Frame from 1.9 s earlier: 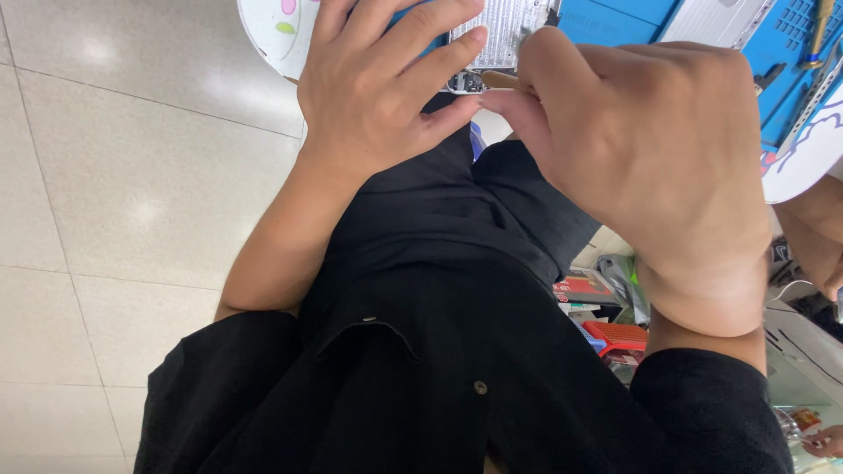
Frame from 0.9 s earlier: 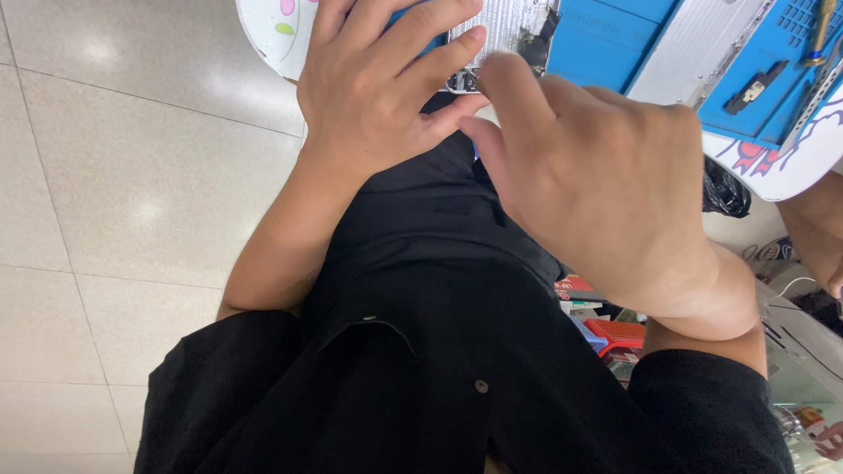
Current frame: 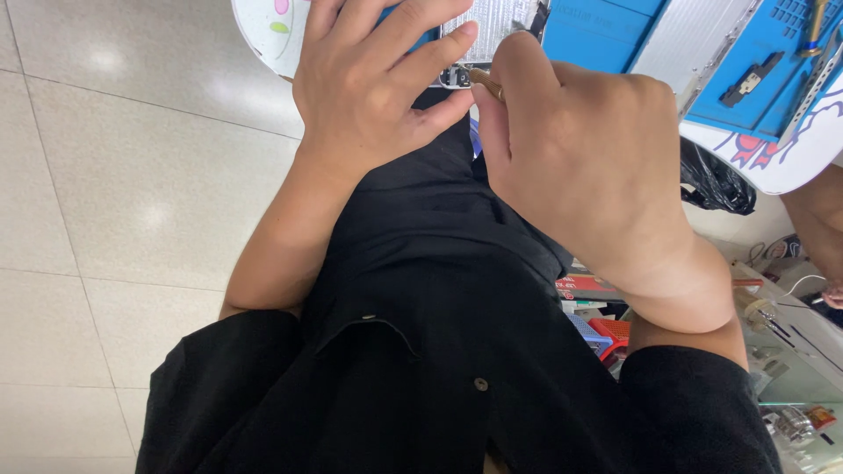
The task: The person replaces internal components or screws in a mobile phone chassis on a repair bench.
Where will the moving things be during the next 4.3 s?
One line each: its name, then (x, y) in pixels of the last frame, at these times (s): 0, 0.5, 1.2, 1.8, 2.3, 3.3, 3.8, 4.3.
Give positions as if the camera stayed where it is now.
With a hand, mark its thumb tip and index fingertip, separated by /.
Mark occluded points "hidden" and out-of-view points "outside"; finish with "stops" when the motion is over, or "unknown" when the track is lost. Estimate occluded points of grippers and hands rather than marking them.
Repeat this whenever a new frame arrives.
gold precision screwdriver: (489, 83) (507, 82) (666, 109) (628, 135) (601, 139) (614, 147) (618, 149) (656, 109)
ribbed silver phone chassis with black flex cable: (493, 29) (484, 27) (469, 35) (448, 39) (442, 35) outside outside outside
left hand: (447, 98)/(457, 42) (448, 91)/(455, 38) (465, 93)/(466, 33) (470, 104)/(489, 66) (481, 95)/(493, 67) (492, 76)/(489, 60) (507, 104)/(505, 58) (529, 86)/(531, 22)
right hand: (478, 91)/(515, 89) (486, 82)/(531, 91) (655, 94)/(672, 104) (623, 128)/(648, 123) (594, 133)/(616, 124) (601, 143)/(623, 133) (608, 143)/(631, 134) (647, 116)/(667, 95)

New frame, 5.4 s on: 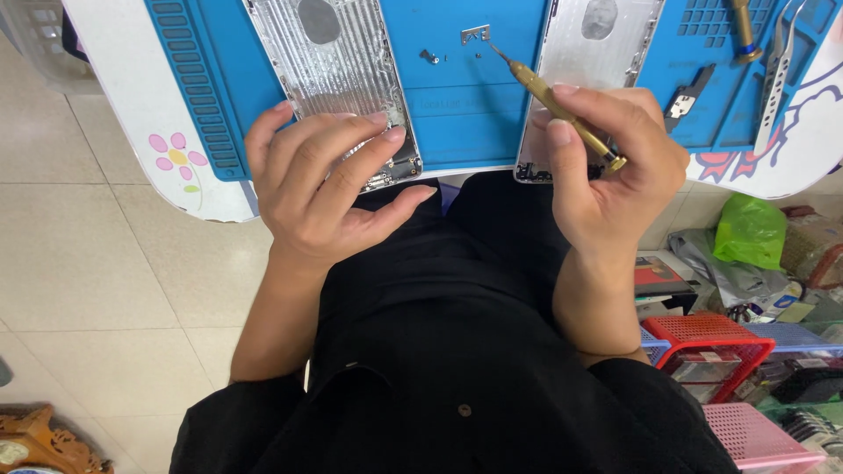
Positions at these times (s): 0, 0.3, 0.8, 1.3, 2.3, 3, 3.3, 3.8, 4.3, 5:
gold precision screwdriver: (562, 113) (534, 63) (547, 138) (564, 302) (589, 349) (602, 357) (603, 348) (601, 339) (601, 335) (582, 284)
left hand: (434, 188)/(393, 140) (433, 182)/(393, 133) (427, 198)/(386, 141) (473, 328)/(449, 293) (491, 367)/(473, 355) (502, 354)/(487, 342) (504, 350)/(490, 337) (505, 345)/(494, 333) (506, 346)/(495, 334) (406, 257)/(383, 242)
right hand: (553, 114)/(564, 94) (526, 70)/(535, 44) (546, 135)/(550, 115) (579, 298)/(565, 281) (581, 361)/(598, 339) (600, 383)/(595, 333) (602, 374)/(594, 327) (600, 359)/(592, 318) (602, 356)/(593, 316) (595, 293)/(576, 266)

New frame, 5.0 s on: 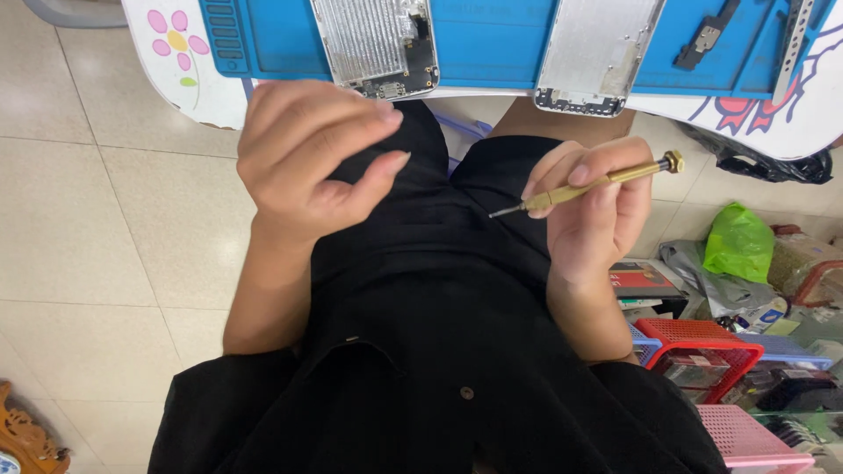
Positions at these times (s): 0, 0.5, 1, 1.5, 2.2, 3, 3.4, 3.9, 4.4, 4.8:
gold precision screwdriver: (595, 184) (526, 82) (519, 74) (495, 83) (485, 83) (461, 78) (399, 94) (411, 98) (407, 94) (415, 99)
ribbed silver phone chassis with black flex cable: (377, 37) (382, 39) (386, 46) (384, 49) (389, 49) (394, 63) (390, 63) (386, 59) stops
left hand: (412, 154)/(390, 126) (392, 120)/(389, 74) (391, 106)/(396, 71) (386, 105)/(393, 69) (382, 102)/(391, 68) (385, 115)/(391, 89) stops
right hand: (611, 187)/(589, 170) (490, 83)/(505, 73) (472, 72)/(493, 59) (443, 74)/(470, 60) (430, 71)/(452, 57) (467, 99)/(478, 76) (427, 106)/(457, 113) (420, 112)/(465, 116) (398, 106)/(453, 109) (412, 110)/(459, 111)

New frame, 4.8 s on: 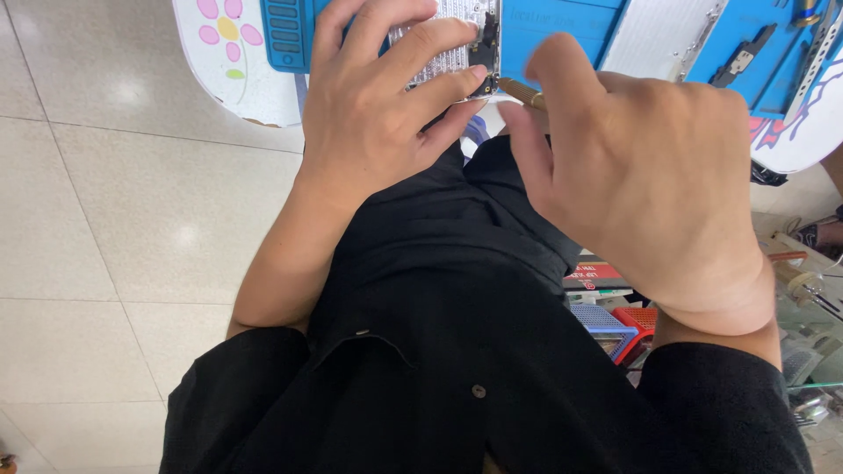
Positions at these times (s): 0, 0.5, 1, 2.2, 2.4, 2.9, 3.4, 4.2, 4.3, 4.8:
gold precision screwdriver: (522, 92) (513, 92) (607, 149) (644, 198) (653, 185) (656, 139) (667, 105) (628, 32) stops
ribbed silver phone chassis with black flex cable: (445, 39) (444, 37) (438, 10) outside outside outside stops
left hand: (459, 99)/(469, 81) (458, 99)/(471, 80) (467, 102)/(474, 79) (467, 79)/(484, 35) (462, 75)/(486, 34) (475, 75)/(468, 32) (477, 63)/(461, 29) (464, 55)/(451, 31) stops
right hand: (514, 104)/(574, 109) (508, 107)/(551, 112) (596, 149)/(607, 139) (660, 193)/(639, 186) (677, 191)/(651, 173) (668, 143)/(661, 127) (668, 105)/(650, 91) (596, 45)/(615, 9) stops

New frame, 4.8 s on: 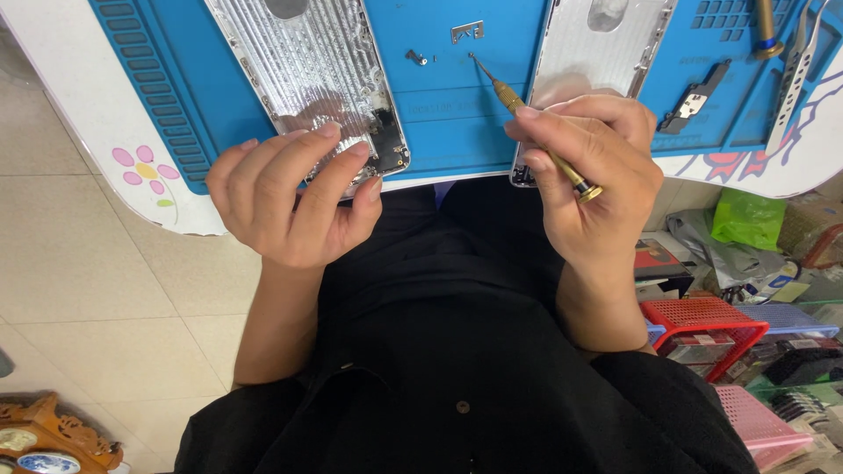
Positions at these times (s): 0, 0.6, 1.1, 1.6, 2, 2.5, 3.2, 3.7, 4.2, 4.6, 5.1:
gold precision screwdriver: (543, 137) (581, 155) (577, 153) (581, 152) (588, 151) (684, 277) (575, 356) (569, 357) (580, 371) (574, 369) (574, 360)
left hand: (373, 172)/(359, 146) (405, 164)/(382, 148) (481, 162)/(483, 80) (496, 158)/(494, 84) (497, 155)/(481, 87) (523, 306)/(501, 284) (492, 365)/(478, 342) (483, 376)/(468, 366) (484, 363)/(461, 353) (485, 370)/(465, 356) (489, 368)/(469, 356)
right hand: (512, 149)/(524, 112) (565, 157)/(564, 130) (555, 157)/(558, 127) (561, 155)/(564, 126) (573, 155)/(572, 125) (725, 290)/(681, 262) (610, 370)/(572, 345) (601, 372)/(565, 344) (610, 393)/(572, 356) (601, 391)/(565, 355) (601, 374)/(565, 347)

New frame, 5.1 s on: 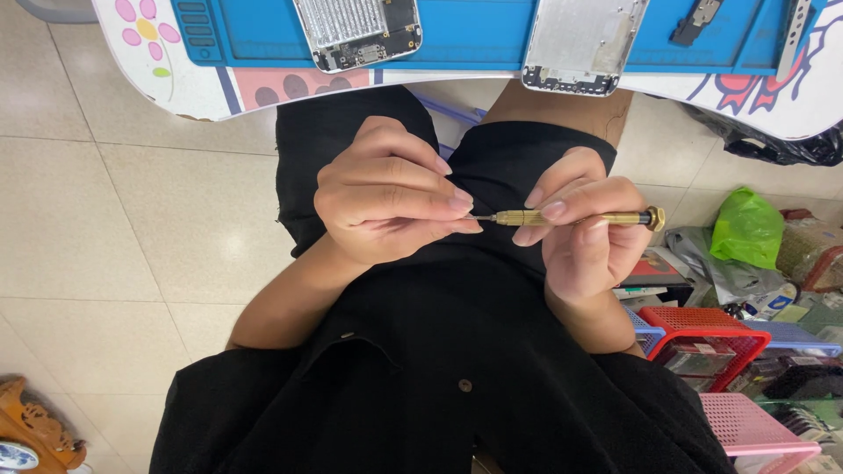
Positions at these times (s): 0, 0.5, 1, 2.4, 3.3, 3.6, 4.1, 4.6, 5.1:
gold precision screwdriver: (569, 217) (573, 192) (529, 101) (437, 46) (436, 44) (438, 47) (438, 48) (434, 51) (441, 24)
left hand: (481, 233)/(461, 204) (440, 182)/(414, 141) (349, 84)/(338, 48) (353, 53)/(333, 8) (354, 50)/(333, 4) (353, 48)/(332, 4) (353, 52)/(333, 6) (353, 50)/(333, 4) (358, 72)/(335, 22)
right hand: (598, 220)/(560, 212) (581, 200)/(569, 182) (515, 101)/(514, 88) (394, 56)/(430, 31) (395, 55)/(429, 29) (394, 56)/(428, 32) (395, 57)/(428, 31) (390, 54)/(423, 33) (408, 39)/(432, 14)

